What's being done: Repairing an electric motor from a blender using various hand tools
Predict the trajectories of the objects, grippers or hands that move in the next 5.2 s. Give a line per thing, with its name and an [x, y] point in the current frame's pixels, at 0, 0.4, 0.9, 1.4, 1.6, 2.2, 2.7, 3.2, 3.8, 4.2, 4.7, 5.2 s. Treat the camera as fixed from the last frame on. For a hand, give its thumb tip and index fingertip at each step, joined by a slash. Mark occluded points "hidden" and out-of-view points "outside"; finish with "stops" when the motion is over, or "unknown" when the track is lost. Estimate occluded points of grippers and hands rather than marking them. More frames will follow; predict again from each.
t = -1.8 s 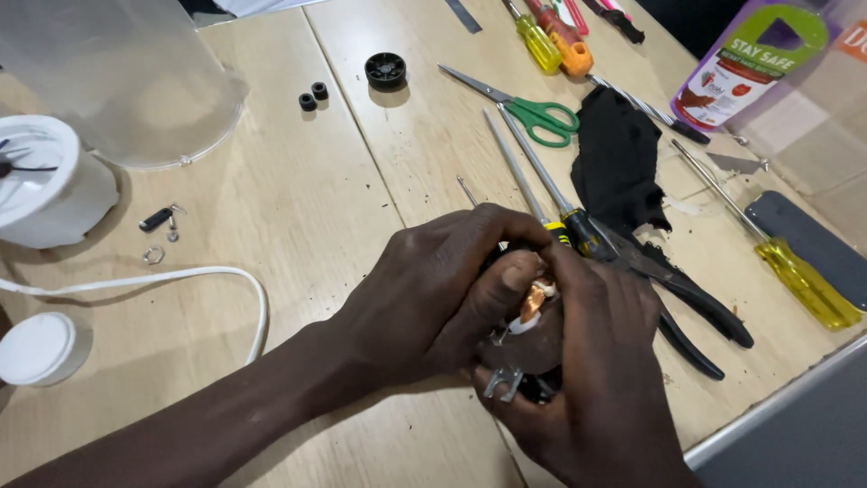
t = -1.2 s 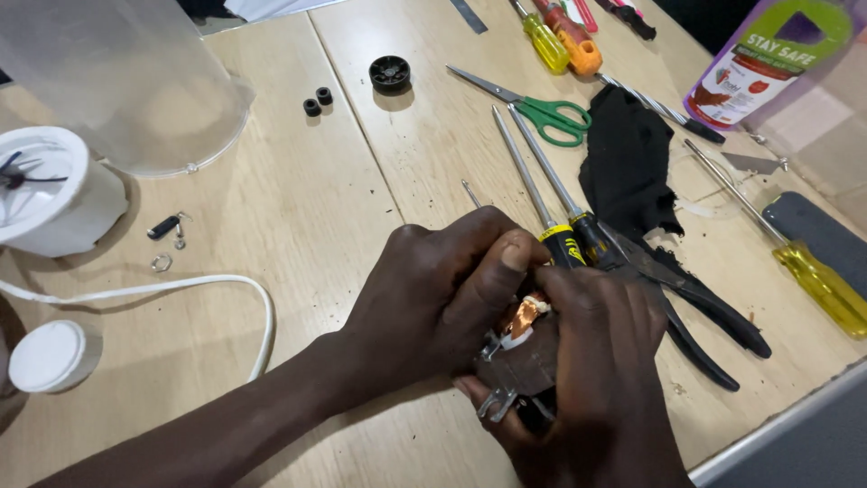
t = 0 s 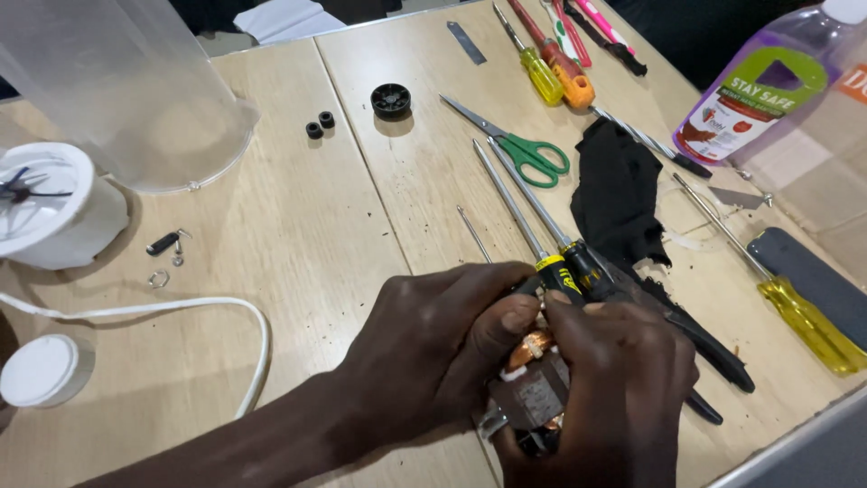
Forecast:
blender motor with black fan: [531, 386] [527, 395] [527, 394] [533, 361] [540, 367] [552, 376] [576, 352] [548, 374] [561, 387] [550, 360] [557, 372] [551, 367]
left hand: [519, 306]/[534, 290] [528, 313]/[520, 332] [543, 329]/[481, 339] [553, 438]/[541, 299] [564, 452]/[546, 307] [586, 450]/[541, 339] [571, 449]/[593, 287] [573, 464]/[596, 305] [583, 479]/[614, 319] [581, 437]/[595, 308] [588, 447]/[600, 310] [587, 432]/[596, 291]
right hand: [517, 416]/[546, 290] [507, 429]/[538, 304] [509, 413]/[544, 306] [545, 398]/[590, 314] [543, 398]/[581, 310] [545, 345]/[606, 320] [565, 386]/[610, 306] [548, 371]/[556, 334] [527, 351]/[605, 329] [527, 385]/[567, 362] [565, 411]/[617, 425] [619, 405]/[620, 376]

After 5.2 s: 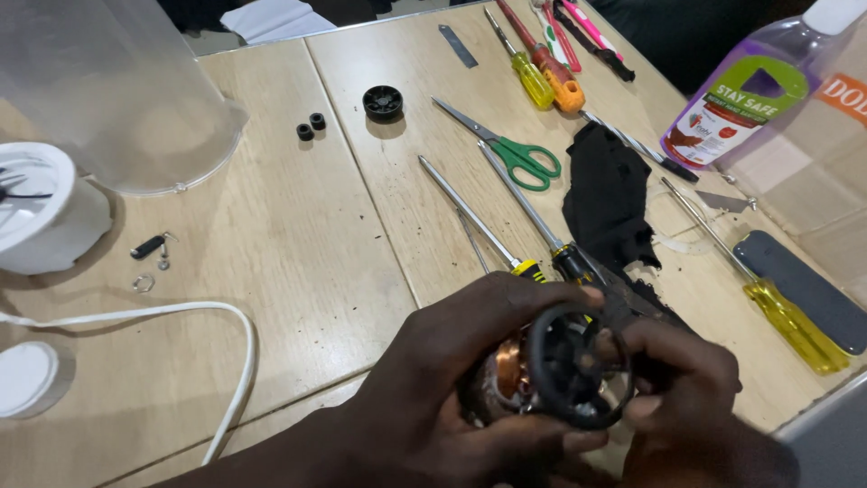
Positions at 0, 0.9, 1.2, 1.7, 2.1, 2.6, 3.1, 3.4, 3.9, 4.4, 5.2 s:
blender motor with black fan: [542, 369] [521, 370] [520, 359] [520, 367] [517, 374] [490, 330] [484, 278] [457, 254] [444, 249] [432, 247] [464, 265]
black-handled pliers: [630, 298] [630, 298] [630, 298] [630, 298] [630, 298] [630, 298] [671, 316] [747, 347] [602, 447] [508, 412] [505, 374]
black cloth: [608, 195] [608, 195] [608, 195] [608, 195] [608, 195] [608, 195] [608, 195] [652, 220] [690, 255] stops
left hand: [579, 432]/[586, 292] [555, 426]/[557, 336] [545, 406]/[536, 344] [536, 403]/[527, 333] [522, 414]/[526, 342] [475, 374]/[526, 269] [517, 289]/[515, 244] [439, 202]/[458, 220] [420, 227]/[444, 218] [406, 226]/[425, 211] [436, 262]/[450, 207]
right hand: [607, 405]/[608, 376] [554, 349]/[550, 324] [572, 370]/[553, 309] [593, 420]/[566, 326] [578, 429]/[564, 345] [703, 355]/[726, 277] [682, 345]/[661, 316] [762, 364]/[741, 373] [627, 443]/[608, 444] [468, 451]/[462, 424] [491, 431]/[452, 342]

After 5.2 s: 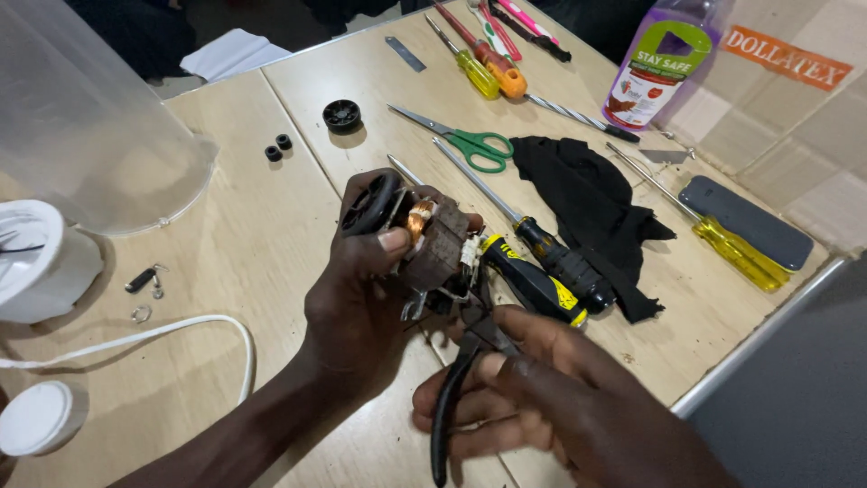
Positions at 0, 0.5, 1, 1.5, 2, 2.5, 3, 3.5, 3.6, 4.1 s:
blender motor with black fan: [427, 244] [424, 236] [443, 219] [441, 213] [465, 203] [567, 292] [600, 299] [595, 308] stops
black-handled pliers: [477, 332] [476, 331] [497, 318] [505, 342] [464, 350] [467, 268] [476, 293] [473, 297] stops
left hand: [399, 244]/[408, 197] [396, 233]/[401, 195] [456, 282]/[451, 284] [515, 282]/[532, 328] [460, 303]/[466, 316] [469, 308]/[471, 302] [485, 318]/[489, 325] [507, 326]/[512, 271] [497, 348]/[517, 266] [512, 348]/[464, 363]
right hand: [476, 386]/[436, 320] [470, 384]/[435, 347] [470, 384]/[465, 355] [474, 389]/[454, 349] [545, 362]/[542, 268] [559, 340]/[584, 262] [572, 367]/[641, 262] [566, 374]/[634, 266] [571, 375]/[641, 267] [567, 382]/[666, 263]

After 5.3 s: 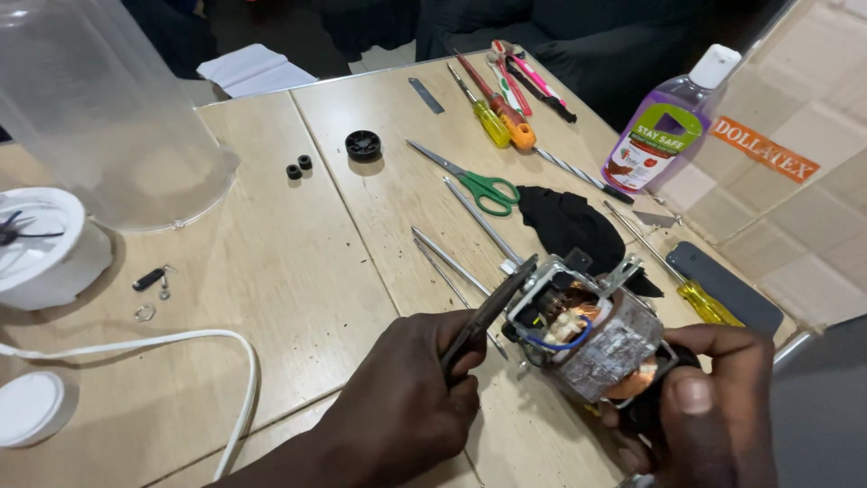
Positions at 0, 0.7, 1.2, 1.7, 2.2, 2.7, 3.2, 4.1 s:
blender motor with black fan: [599, 342] [610, 343] [584, 323] [505, 359] [505, 362] [507, 385] [512, 394] [536, 374]
black-handled pliers: [485, 319] [494, 320] [489, 315] [443, 370] [429, 368] [434, 363] [442, 368] [447, 349]
left hand: [443, 389]/[442, 372] [445, 391]/[444, 374] [482, 384]/[453, 379] [418, 396]/[388, 433] [400, 422]/[376, 433] [409, 434]/[394, 424] [379, 477]/[402, 428] [452, 386]/[424, 397]
right hand: [688, 381]/[678, 346] [601, 402]/[699, 346] [581, 410]/[659, 344] [532, 436]/[547, 363] [538, 429]/[534, 379] [526, 448]/[537, 391] [534, 480]/[562, 383] [570, 468]/[580, 368]

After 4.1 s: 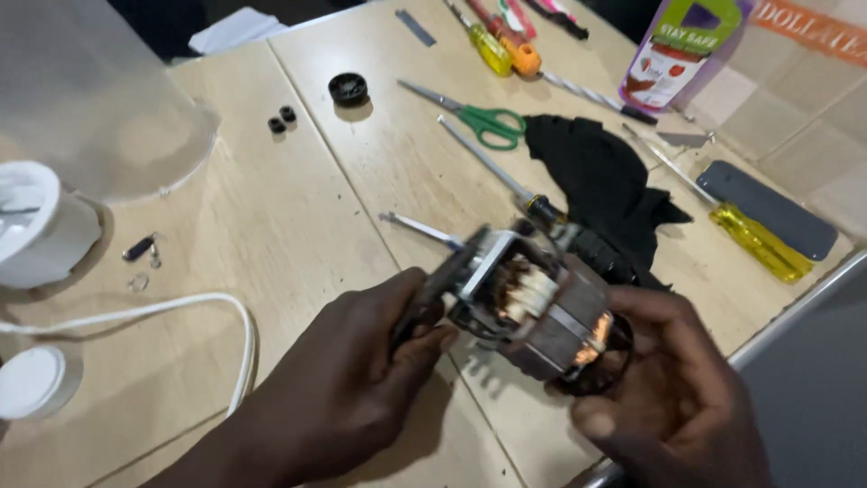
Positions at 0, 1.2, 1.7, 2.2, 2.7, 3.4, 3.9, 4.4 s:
blender motor with black fan: [545, 312] [481, 305] [482, 327] [462, 300] [448, 297] stops
black-handled pliers: [436, 287] [410, 277] [379, 322] [331, 392] stops
left hand: [451, 329]/[422, 344] [423, 356]/[422, 264] [502, 385]/[530, 281] [458, 355]/[491, 252] [432, 341]/[477, 240] [452, 350]/[479, 243] [450, 345]/[481, 243] [450, 342]/[479, 240]
right hand: [585, 407]/[595, 303] [510, 382]/[545, 310] [484, 395]/[537, 331] [517, 350]/[525, 306] [518, 338]/[523, 318] [497, 295]/[526, 348] [518, 284]/[517, 353] [519, 284]/[511, 352]

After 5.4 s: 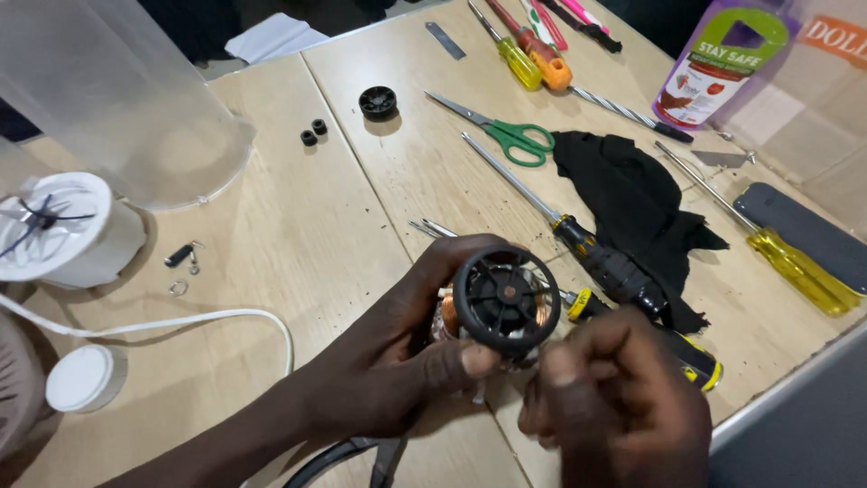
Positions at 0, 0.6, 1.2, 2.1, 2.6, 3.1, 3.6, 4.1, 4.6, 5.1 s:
blender motor with black fan: [490, 309] [447, 272] [446, 279] [411, 260] [443, 273] [440, 271] [419, 270] stops
black-handled pliers: [368, 454] [410, 419] [485, 443] [508, 387] [489, 384] stops
yellow and black screwdriver: [581, 305] [581, 305] [581, 305] [581, 305] [581, 305] [581, 305] [581, 305] [581, 305] [591, 322] [538, 18]
small translucent yellow screwdriver: [515, 58] [515, 58] [515, 58] [515, 58] [515, 58] [501, 47] [516, 113] [543, 236] [522, 263] [522, 263]
left hand: [483, 349]/[510, 256] [432, 254]/[472, 224] [434, 278]/[468, 230] [404, 243]/[436, 216] [444, 273]/[464, 233] [441, 273]/[465, 229] [405, 251]/[453, 235] [405, 245]/[450, 232] [398, 245]/[446, 233] [398, 251]/[445, 242]
right hand: [556, 362]/[550, 393] outside/[387, 477] [505, 480]/[496, 431] [536, 410]/[527, 391] [599, 347]/[584, 323] [518, 69]/[532, 71] [495, 66]/[522, 61] [551, 258]/[548, 246] [605, 365]/[616, 318] [534, 44]/[578, 63]

